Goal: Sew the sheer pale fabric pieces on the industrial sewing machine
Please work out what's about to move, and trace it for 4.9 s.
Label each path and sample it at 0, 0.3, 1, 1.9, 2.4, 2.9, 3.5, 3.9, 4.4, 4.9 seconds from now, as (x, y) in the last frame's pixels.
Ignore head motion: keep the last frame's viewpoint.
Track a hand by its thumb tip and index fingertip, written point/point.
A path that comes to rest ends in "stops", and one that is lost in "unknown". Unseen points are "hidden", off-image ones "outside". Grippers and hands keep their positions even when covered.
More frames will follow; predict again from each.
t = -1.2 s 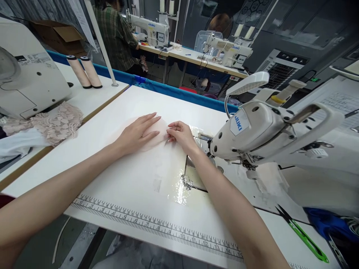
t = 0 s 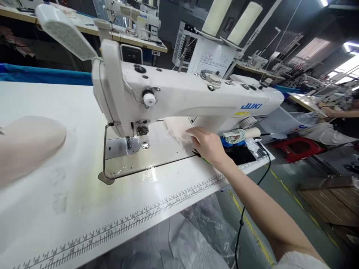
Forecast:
sheer pale fabric piece: hidden (182, 134) (171, 155) (185, 199) (191, 202) (193, 208) (204, 211) (181, 215) (126, 190) (130, 169)
right hand: (196, 137)/(186, 132) (188, 126)/(180, 125) (171, 169)/(171, 171) (195, 221)/(191, 219) (201, 220)/(198, 222) (202, 226)/(201, 229) (216, 220)/(210, 221) (186, 211)/(185, 209) (128, 171)/(134, 177) (127, 158)/(134, 159)

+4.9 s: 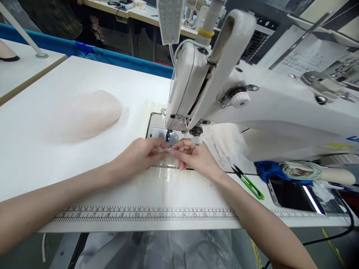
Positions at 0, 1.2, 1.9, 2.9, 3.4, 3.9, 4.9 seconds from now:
sheer pale fabric piece: (167, 163) (167, 164) (165, 163) (167, 155) (168, 154) (169, 152) (170, 151)
left hand: (169, 153)/(165, 154) (165, 155)/(171, 145) (161, 156)/(161, 153) (162, 153)/(171, 148) (162, 152)/(171, 145) (163, 151)/(171, 145) (163, 148)/(171, 142)
right hand: (168, 151)/(172, 154) (176, 156)/(170, 157) (170, 153)/(166, 157) (180, 152)/(171, 144) (182, 150)/(175, 145) stops

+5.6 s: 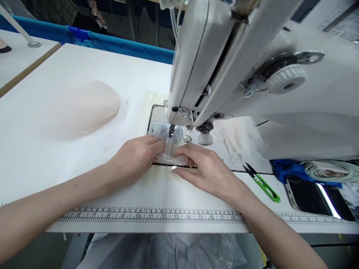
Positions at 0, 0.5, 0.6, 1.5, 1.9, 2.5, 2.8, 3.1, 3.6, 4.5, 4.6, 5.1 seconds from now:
sheer pale fabric piece: (170, 151) (171, 147) (169, 156) (170, 146) (169, 142) (168, 144) (169, 143) (169, 140) (168, 139) (168, 136) stops
left hand: (152, 148)/(156, 159) (168, 146)/(160, 156) (164, 155)/(167, 158) (159, 157)/(172, 149) (163, 149)/(174, 141) (169, 149)/(171, 145) (163, 157)/(173, 148) (164, 154)/(174, 145) (160, 150)/(171, 144) (162, 143)/(171, 137) stops
right hand: (179, 162)/(176, 159) (183, 146)/(176, 143) (179, 156)/(175, 158) (179, 153)/(174, 157) (180, 145)/(174, 145) (176, 146)/(172, 147) (179, 151)/(173, 154) (179, 148)/(173, 150) (178, 148)/(172, 148) (177, 144)/(172, 142) (177, 143)/(172, 142) (180, 142)/(174, 140)

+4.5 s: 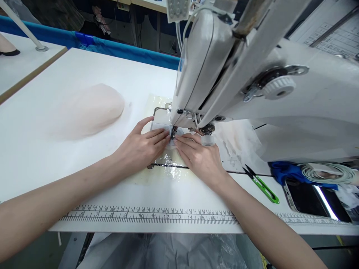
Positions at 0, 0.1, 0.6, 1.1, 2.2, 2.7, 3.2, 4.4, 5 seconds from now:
sheer pale fabric piece: (171, 137) (171, 138) (172, 137) (171, 139) (174, 145) (175, 142) (172, 141) stops
left hand: (165, 144)/(173, 139) (165, 143)/(173, 138) (166, 144)/(175, 140) (170, 155)/(168, 138) (170, 157)/(175, 143) (170, 155)/(176, 141) (166, 155)/(174, 151) (167, 159)/(178, 150) (168, 155)/(174, 145)
right hand: (180, 145)/(175, 144) (180, 145)/(175, 143) (183, 144)/(176, 141) (189, 146)/(178, 144) (188, 149)/(179, 143) (187, 148)/(178, 144) (173, 169)/(175, 152) (180, 154)/(174, 153) (182, 154)/(174, 149)

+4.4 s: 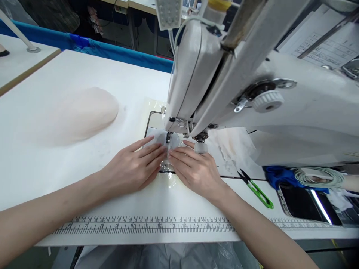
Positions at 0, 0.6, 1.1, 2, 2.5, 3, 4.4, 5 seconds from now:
sheer pale fabric piece: (167, 146) (167, 144) (166, 144) (165, 140) (162, 141) (142, 180) (161, 169) (158, 177)
left hand: (161, 165)/(173, 156) (163, 161)/(169, 151) (161, 164)/(166, 151) (164, 153)/(166, 138) (153, 147)/(157, 141) (158, 170)/(151, 156) (160, 169)/(164, 164) (171, 164)/(160, 174)
right hand: (175, 160)/(169, 159) (177, 159)/(169, 155) (185, 156)/(171, 154) (183, 151)/(171, 146) (191, 150)/(177, 145) (189, 154)/(175, 148) (172, 166)/(172, 161) (160, 186)/(169, 165)

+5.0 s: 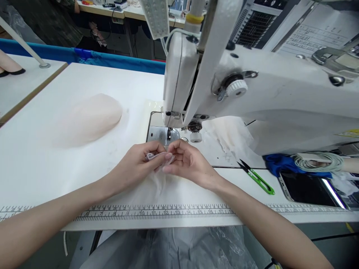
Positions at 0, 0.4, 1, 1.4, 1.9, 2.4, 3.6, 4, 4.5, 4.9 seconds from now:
left hand: (171, 154)/(162, 164) (167, 155)/(160, 160) (165, 150)/(159, 161) (167, 156)/(165, 155) (162, 153)/(167, 152) (160, 152)/(164, 153) (164, 153)/(165, 155) (165, 158)/(173, 151) (165, 159)/(169, 160) (167, 164)/(163, 168)
right hand: (162, 173)/(170, 156) (169, 157)/(173, 150) (163, 164)/(169, 156) (168, 157)/(172, 157) (170, 156)/(173, 157) (170, 159)/(169, 154) (171, 157)/(170, 158) (176, 163)/(173, 168) (175, 165)/(179, 175) (173, 161)/(173, 166)

